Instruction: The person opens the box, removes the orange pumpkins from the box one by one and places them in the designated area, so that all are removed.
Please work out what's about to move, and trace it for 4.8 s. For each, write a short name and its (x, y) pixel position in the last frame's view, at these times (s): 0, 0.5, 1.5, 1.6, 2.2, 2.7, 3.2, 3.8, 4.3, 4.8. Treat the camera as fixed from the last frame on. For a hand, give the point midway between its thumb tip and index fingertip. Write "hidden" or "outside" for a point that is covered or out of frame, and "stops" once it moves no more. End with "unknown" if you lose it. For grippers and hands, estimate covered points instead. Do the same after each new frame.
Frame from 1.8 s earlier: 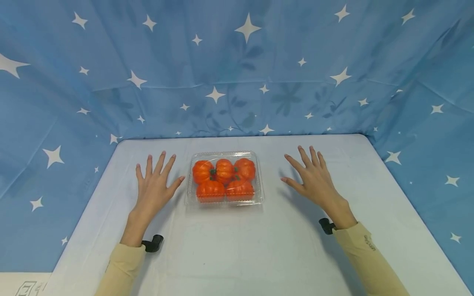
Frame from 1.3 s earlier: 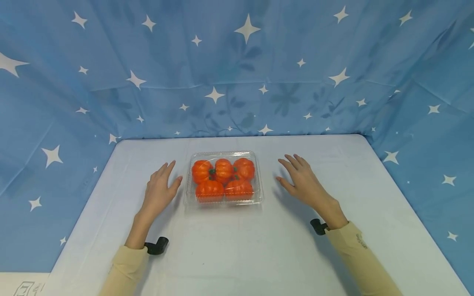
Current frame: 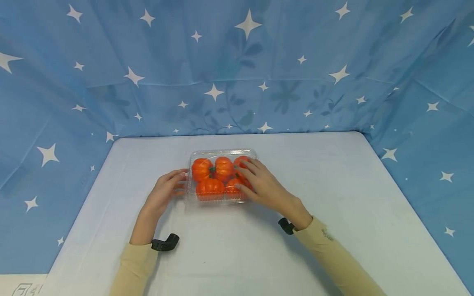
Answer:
right hand: (240, 179) (221, 189) (198, 194) (198, 194) (198, 190) (199, 190) (199, 191) (209, 194) (221, 194) (233, 194)

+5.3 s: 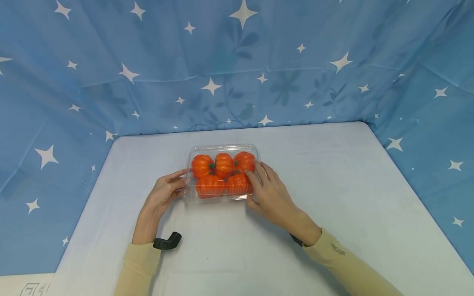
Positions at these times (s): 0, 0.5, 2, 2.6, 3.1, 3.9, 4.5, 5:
right hand: (251, 183) (255, 184) (259, 185) (259, 177) (260, 155) (262, 140) (262, 131) (257, 128)

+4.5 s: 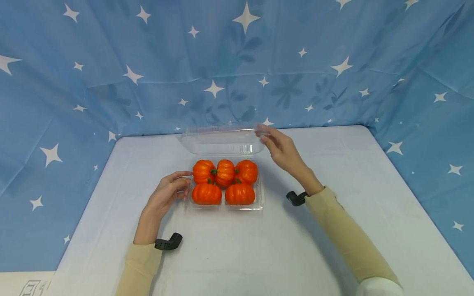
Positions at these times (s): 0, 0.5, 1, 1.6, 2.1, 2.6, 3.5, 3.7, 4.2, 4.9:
clear plastic clamshell box: (224, 171) (224, 174) (223, 176) (223, 177) (223, 180) stops
small orange pumpkin: (247, 172) (247, 172) (247, 172) (247, 172) (247, 172) (247, 172) (247, 172) (247, 172) (242, 185) (240, 186)
right hand: (263, 132) (258, 129) (258, 131) (257, 136) (257, 142) (259, 146) (257, 164) (253, 174) (248, 185) (247, 186)

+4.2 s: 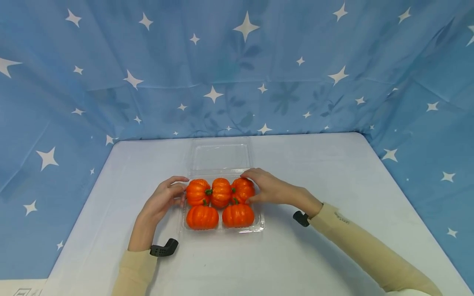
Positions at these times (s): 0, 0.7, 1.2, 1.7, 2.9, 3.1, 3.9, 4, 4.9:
small orange pumpkin: (243, 190) (242, 191) (243, 189) (247, 186) (267, 161) (268, 158) stops
right hand: (247, 190) (246, 191) (246, 190) (252, 188) (275, 162) (276, 160) (278, 156) (278, 156) (283, 156)

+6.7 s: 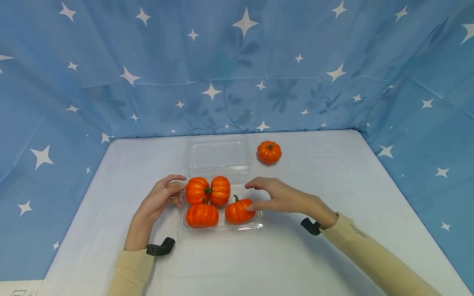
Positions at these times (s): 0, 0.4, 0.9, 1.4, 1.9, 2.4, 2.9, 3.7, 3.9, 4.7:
small orange pumpkin: (240, 211) (240, 211) (237, 213) (234, 214) (234, 214) (235, 211) (240, 207) (254, 192) (259, 189) (276, 178)
right hand: (251, 198) (243, 205) (238, 210) (236, 212) (237, 215) (241, 212) (244, 209) (260, 194) (264, 191) (283, 181)

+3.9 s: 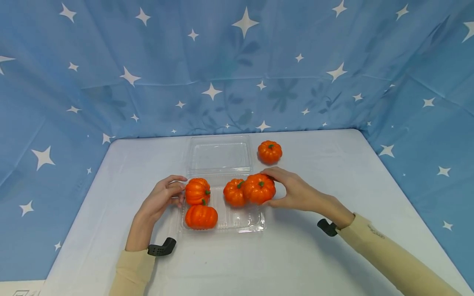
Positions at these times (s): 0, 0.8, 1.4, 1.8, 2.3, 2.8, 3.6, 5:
small orange pumpkin: (259, 189) (277, 178) (290, 172) (296, 167) (297, 162) (296, 156) (294, 153) (294, 151)
right hand: (265, 191) (284, 181) (298, 174) (304, 170) (306, 164) (303, 157) (301, 153) (296, 149)

